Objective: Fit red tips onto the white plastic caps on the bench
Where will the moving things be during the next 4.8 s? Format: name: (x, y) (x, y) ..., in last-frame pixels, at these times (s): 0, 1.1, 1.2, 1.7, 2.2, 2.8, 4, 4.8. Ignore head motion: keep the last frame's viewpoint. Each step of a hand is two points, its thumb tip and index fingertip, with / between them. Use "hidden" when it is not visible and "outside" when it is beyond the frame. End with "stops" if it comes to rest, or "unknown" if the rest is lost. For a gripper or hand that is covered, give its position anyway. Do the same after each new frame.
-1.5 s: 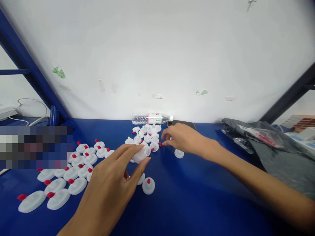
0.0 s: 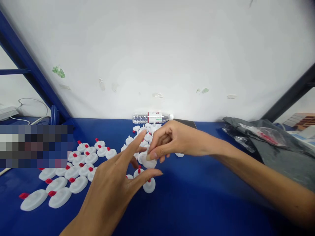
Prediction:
white plastic cap: (147, 160) (192, 142) stops
white plastic cap: hidden (145, 145) (146, 149) (134, 150) (136, 150) (136, 149) (143, 153) (167, 143)
left hand: (158, 165)/(144, 132) (144, 153)/(143, 141) (148, 157)/(147, 141) (141, 152)/(137, 140) (140, 153)/(137, 143) (141, 153)/(139, 140) (148, 155)/(139, 136) (139, 152)/(137, 136)
right hand: (149, 164)/(150, 161) (146, 152)/(148, 149) (143, 150)/(148, 148) (163, 140)/(161, 141) (166, 141)/(163, 143) (167, 136)/(159, 136) (139, 154)/(140, 147) (160, 144)/(159, 137)

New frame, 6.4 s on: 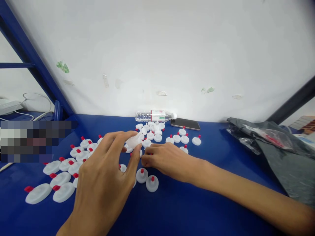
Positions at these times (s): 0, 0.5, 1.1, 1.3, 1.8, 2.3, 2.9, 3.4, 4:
white plastic cap: (134, 141) (145, 150) (186, 159) (198, 160) (200, 162) stops
small red tip: hidden (159, 130) (191, 152) (199, 153) hidden hidden (205, 157) stops
left hand: (138, 145)/(136, 133) (148, 154)/(147, 144) (150, 160)/(144, 138) (114, 140)/(117, 134) (108, 143)/(114, 138) (118, 144)/(124, 144) (120, 141)/(126, 141) (128, 144)/(131, 136) (133, 145)/(131, 139)
right hand: (151, 163)/(146, 166) (157, 139)/(155, 134) (192, 155)/(190, 151) (200, 157)/(198, 153) (163, 135)/(160, 130) (159, 134)/(161, 130) (158, 129)/(161, 128) (155, 126)/(158, 128) (159, 145)/(158, 148)

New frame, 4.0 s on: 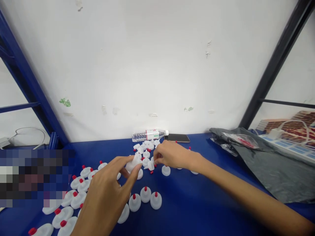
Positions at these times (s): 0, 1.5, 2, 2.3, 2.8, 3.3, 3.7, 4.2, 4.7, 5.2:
white plastic cap: (134, 164) (160, 182) (210, 166) (205, 166) stops
white plastic cap: hidden hidden hidden hidden hidden (151, 163) (140, 167) (132, 162) (135, 166) (137, 171)
small red tip: hidden (163, 176) (209, 159) stops
small red tip: hidden hidden hidden hidden hidden hidden hidden hidden (153, 188) (153, 180)
left hand: (139, 163)/(135, 159) (164, 186)/(162, 159) (130, 164)/(131, 153) (132, 165)/(134, 156) (132, 165)/(135, 157) (136, 165)/(139, 160) (145, 170)/(145, 157) (136, 167)/(135, 153) (138, 169)/(139, 156) (140, 174)/(141, 163)
right hand: (158, 161)/(157, 165) (161, 179)/(158, 176) (208, 159)/(208, 159) (206, 158)/(207, 149) (151, 171)/(144, 165) (154, 167)/(150, 161) (146, 162)/(143, 156) (151, 190)/(146, 190) (152, 186)/(150, 183) (153, 176)/(152, 177)

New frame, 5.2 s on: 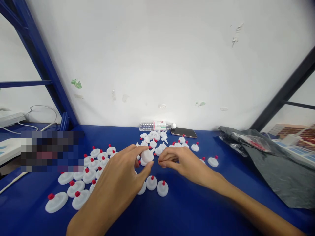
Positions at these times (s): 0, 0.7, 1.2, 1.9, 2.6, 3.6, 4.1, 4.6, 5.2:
white plastic cap: (147, 157) (160, 163) (190, 177) stops
white plastic cap: hidden hidden hidden hidden (146, 152) (127, 144) (140, 154) (138, 152) (151, 167)
small red tip: (162, 168) (166, 153) (192, 171) stops
left hand: (149, 160)/(150, 151) (164, 169)/(165, 162) (134, 150)/(134, 141) unknown
right hand: (161, 164)/(160, 165) (161, 162)/(164, 155) (191, 173)/(190, 172) (164, 141)/(162, 137) (147, 148)/(154, 162) (141, 158)/(143, 161) (170, 158)/(168, 161) outside/(173, 229) (177, 206)/(175, 200)

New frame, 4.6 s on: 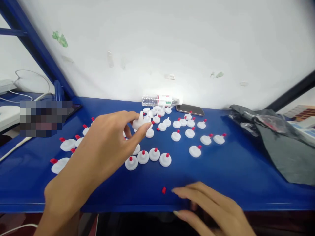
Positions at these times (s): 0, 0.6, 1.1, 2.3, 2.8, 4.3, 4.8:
white plastic cap: (141, 123) (155, 139) (156, 141) (192, 164) (194, 165) hidden hidden
small red tip: (164, 190) (164, 190) (172, 168) (215, 163) (215, 165) (237, 148) (237, 148)
left hand: (151, 126)/(143, 124) (165, 144)/(157, 134) (164, 145)/(156, 138) (198, 176)/(200, 162) (204, 177)/(205, 159) (134, 141)/(148, 141) (139, 130)/(151, 129)
right hand: (180, 211)/(176, 193) (179, 175)/(177, 170) (174, 170)/(171, 172) (206, 163)/(202, 162) (209, 165)/(205, 164) (173, 137)/(170, 134) (165, 128)/(159, 129)

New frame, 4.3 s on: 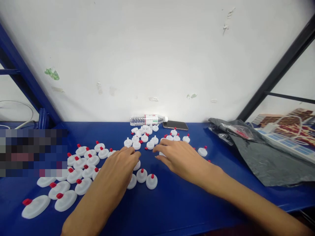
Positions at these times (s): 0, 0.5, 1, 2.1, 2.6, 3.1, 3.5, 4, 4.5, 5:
white plastic cap: hidden (136, 156) (144, 147) (147, 153) (158, 162) (169, 169) stops
white plastic cap: hidden hidden hidden hidden (154, 140) (154, 140) (155, 140) (127, 143) (119, 143) (127, 145)
small red tip: (146, 149) hidden hidden (153, 148) (160, 156) (166, 160) (171, 163) stops
left hand: (121, 165)/(136, 163) (125, 154)/(138, 151) (139, 144)/(145, 142) (147, 154)/(153, 148) (142, 151)/(140, 124) (118, 141)/(119, 130) (125, 143)/(127, 134) (131, 145)/(134, 135) (125, 144)/(124, 134) (129, 147)/(128, 138)
right hand: (159, 156)/(156, 153) (152, 148)/(147, 149) (149, 143)/(150, 148) (153, 150)/(148, 150) (157, 159)/(155, 157) (168, 162)/(166, 153) (156, 137)/(157, 138) (135, 139)/(134, 141) (138, 170)/(135, 177) (143, 160)/(145, 165)

